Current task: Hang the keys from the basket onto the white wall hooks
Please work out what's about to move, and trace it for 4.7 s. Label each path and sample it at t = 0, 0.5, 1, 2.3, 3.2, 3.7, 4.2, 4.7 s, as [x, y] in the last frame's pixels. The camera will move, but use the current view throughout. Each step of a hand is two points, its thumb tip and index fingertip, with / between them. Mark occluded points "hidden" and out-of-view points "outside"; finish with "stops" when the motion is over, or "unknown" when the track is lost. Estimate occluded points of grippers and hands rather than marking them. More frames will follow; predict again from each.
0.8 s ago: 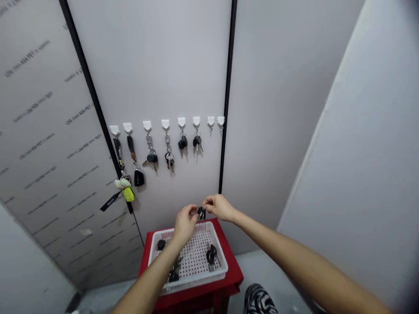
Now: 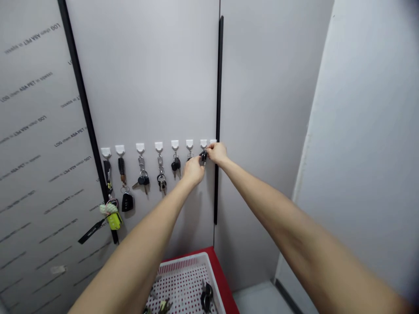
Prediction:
black strap keychain with yellow-green tag and bow: [111, 208] [111, 208] [111, 208] [111, 208] [111, 208] [111, 208] [114, 190] [104, 165]
black car fob with brown-banded strap: [126, 192] [126, 192] [126, 192] [126, 192] [126, 192] [126, 192] [124, 176] [109, 164]
round black-headed keys on metal clip: [143, 178] [143, 178] [143, 178] [143, 178] [143, 178] [143, 178] [140, 172] [126, 158]
bunch of black-headed keys: [206, 297] [206, 297] [203, 300] [216, 164] stops
left hand: [202, 167]/[202, 159] [192, 257]/[194, 245] [189, 304]/[194, 295] [215, 180]/[215, 172] [151, 183]/[131, 159] [141, 188]/[124, 165] [123, 187]/[114, 183] [116, 149]/[116, 150]
right hand: [207, 151]/[204, 151] [206, 233]/[199, 229] [208, 295]/[206, 293] [218, 152]/[217, 155] [169, 186]/[186, 154] [149, 191]/[160, 163] [135, 176]/[139, 174] [124, 151]/[124, 156]

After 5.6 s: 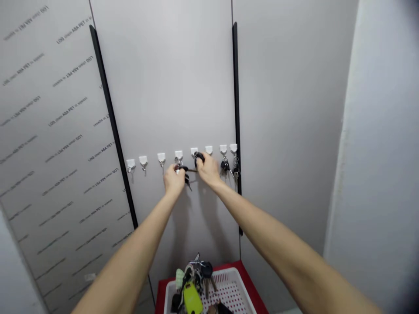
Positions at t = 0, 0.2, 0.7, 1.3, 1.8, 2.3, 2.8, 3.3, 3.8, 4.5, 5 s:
black strap keychain with yellow-green tag and bow: [189, 292] [189, 292] [189, 292] [189, 292] [189, 292] [189, 292] [189, 292] [189, 288] [186, 284] [201, 309] [185, 300]
small ring of black-headed keys: [198, 158] [191, 162] [237, 279] [237, 279] hidden hidden hidden hidden hidden hidden hidden
bunch of black-headed keys: [211, 170] [211, 170] [211, 170] [208, 152] [210, 245] hidden hidden hidden hidden hidden hidden
bunch of black-headed keys: [225, 166] [225, 166] [225, 166] [227, 150] [226, 242] hidden hidden hidden hidden hidden hidden
bunch of black-headed keys: [236, 168] [236, 168] [237, 171] [235, 152] [231, 245] hidden hidden hidden hidden hidden hidden
left hand: [182, 169]/[181, 165] [182, 162]/[184, 159] [211, 197]/[200, 184] [214, 156]/[213, 158] [215, 256]/[216, 255] [187, 211]/[196, 238] [180, 214]/[190, 246] [184, 273]/[184, 265] [177, 269]/[188, 287] [185, 294]/[183, 294] [165, 296]/[161, 293]
right hand: [197, 159]/[195, 156] [191, 164]/[187, 165] [233, 181]/[234, 171] [234, 154]/[233, 151] [230, 253]/[225, 247] [218, 202]/[218, 230] [212, 205]/[210, 235] [191, 270]/[194, 272] [189, 277]/[188, 282] [200, 279]/[195, 285] outside/[190, 304]

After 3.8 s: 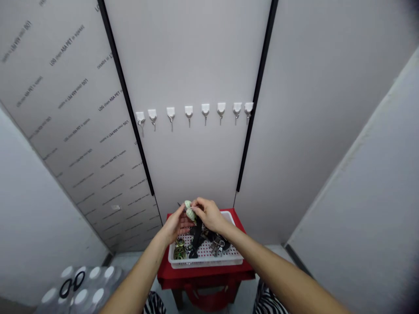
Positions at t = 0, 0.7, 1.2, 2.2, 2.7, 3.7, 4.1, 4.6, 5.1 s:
black strap keychain with yellow-green tag and bow: [191, 214] [200, 229] [188, 224] [196, 217] [198, 212] [158, 186] [142, 157] [149, 165] [149, 165]
left hand: [184, 204]/[191, 216] [189, 219]/[188, 219] [174, 219]/[171, 216] [192, 229]/[195, 213] [178, 207]/[180, 205] [147, 149]/[147, 149] [130, 118]/[130, 120] [134, 135]/[135, 133] [186, 226]/[190, 222]
right hand: [193, 208]/[192, 212] [201, 212]/[197, 216] [194, 236]/[192, 227] [198, 204]/[199, 207] [197, 205]/[197, 209] [157, 156]/[155, 160] [141, 126]/[140, 129] [149, 142]/[148, 141] [202, 214]/[198, 212]

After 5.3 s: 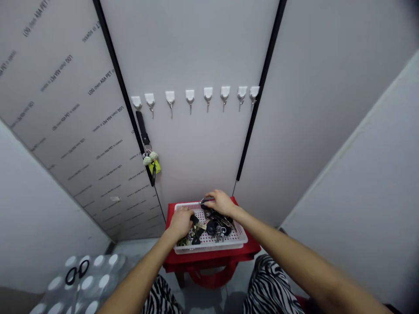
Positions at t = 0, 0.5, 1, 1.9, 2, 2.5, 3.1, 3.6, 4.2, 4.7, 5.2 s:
round black-headed keys on metal clip: hidden hidden hidden hidden hidden hidden [209, 216] [205, 214] [198, 195] [176, 139] [175, 133]
left hand: [190, 221]/[195, 215] [200, 234]/[198, 233] [199, 207]/[200, 208] [159, 134]/[163, 137] [155, 131]/[160, 135] [157, 153]/[156, 148] [202, 222]/[205, 218] [210, 215]/[209, 217] [212, 186]/[206, 180] [175, 132]/[171, 133] [171, 134]/[170, 130]
right hand: [206, 204]/[205, 197] [217, 211]/[213, 210] [199, 212]/[193, 207] [151, 119]/[151, 124] [148, 115]/[148, 121] [160, 135]/[160, 138] [218, 218]/[214, 211] [213, 220]/[210, 215] [207, 188]/[203, 187] [174, 123]/[173, 123] [172, 118]/[172, 120]

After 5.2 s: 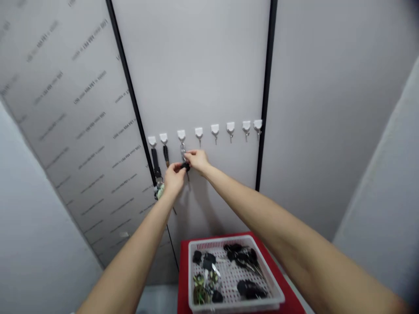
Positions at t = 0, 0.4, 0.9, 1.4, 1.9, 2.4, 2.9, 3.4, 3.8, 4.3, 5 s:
black and silver keys on metal clip: hidden hidden hidden hidden [227, 247] [223, 238] [206, 162] [202, 160] stops
small ring of black-headed keys: hidden hidden hidden hidden hidden hidden hidden hidden [233, 251] [229, 252] [229, 236]
left hand: [184, 167]/[182, 163] [209, 249]/[209, 240] [212, 268]/[212, 257] [212, 265]/[214, 255] [232, 270]/[231, 260] [225, 224]/[226, 230] [205, 166]/[207, 159] [202, 175]/[201, 168] [220, 255]/[221, 245] [222, 266]/[226, 260] [225, 239]/[228, 240]
right hand: [184, 152]/[184, 153] [228, 245]/[223, 241] [249, 290]/[241, 281] [241, 256]/[236, 254] [233, 237]/[231, 232] [226, 238]/[220, 237] [204, 149]/[204, 149] [203, 151]/[202, 152] [239, 247]/[233, 245] [232, 251]/[232, 253] [232, 225]/[233, 229]

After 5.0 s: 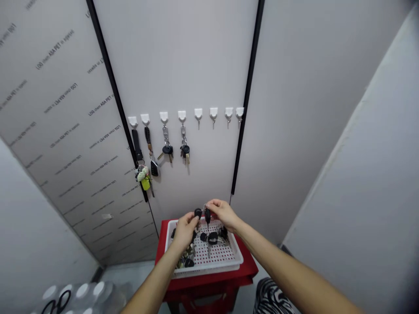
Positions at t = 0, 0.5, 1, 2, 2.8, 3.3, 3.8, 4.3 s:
small ring of black-headed keys: [203, 215] [204, 193] [198, 179] [199, 134] stops
bunch of black-headed keys: [211, 238] [211, 238] [211, 238] [211, 238] [210, 236] [206, 205] [218, 132] [218, 126]
left hand: [199, 217]/[202, 218] [200, 190]/[202, 193] [197, 173]/[201, 173] [192, 164]/[196, 162] [204, 235]/[205, 238] [201, 203]/[204, 202] [210, 138]/[213, 133] [209, 134]/[212, 128]
right hand: [206, 205]/[207, 209] [208, 188]/[208, 192] [202, 173]/[201, 177] [205, 129]/[203, 130] [211, 237]/[209, 237] [209, 202]/[208, 206] [218, 129]/[220, 132] [217, 121]/[215, 124]

